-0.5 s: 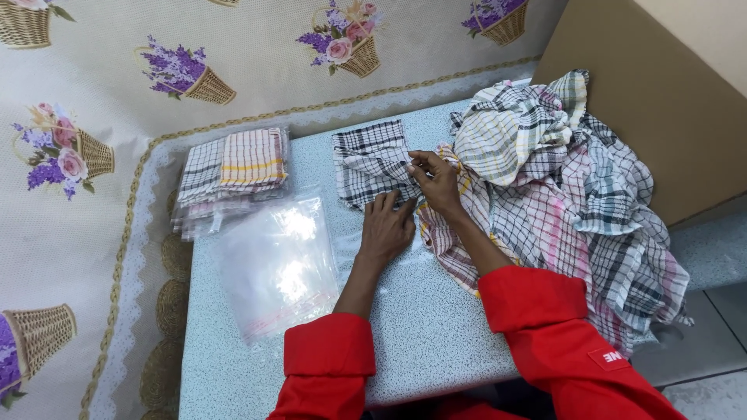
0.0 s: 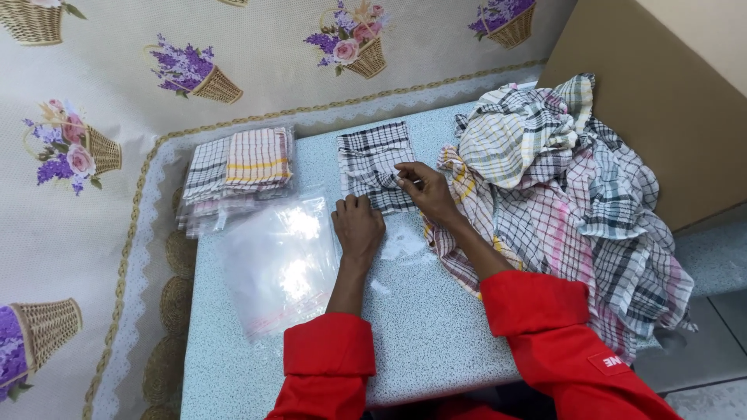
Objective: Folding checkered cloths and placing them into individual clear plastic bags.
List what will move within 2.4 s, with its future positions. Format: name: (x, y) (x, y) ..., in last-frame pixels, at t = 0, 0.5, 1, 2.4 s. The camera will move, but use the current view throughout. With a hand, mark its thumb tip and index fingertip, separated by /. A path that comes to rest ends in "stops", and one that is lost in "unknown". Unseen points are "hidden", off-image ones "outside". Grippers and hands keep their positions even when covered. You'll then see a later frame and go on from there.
right hand: (401, 178)/(395, 165) (389, 207)/(380, 186) (393, 206)/(384, 204) (389, 201)/(379, 181)

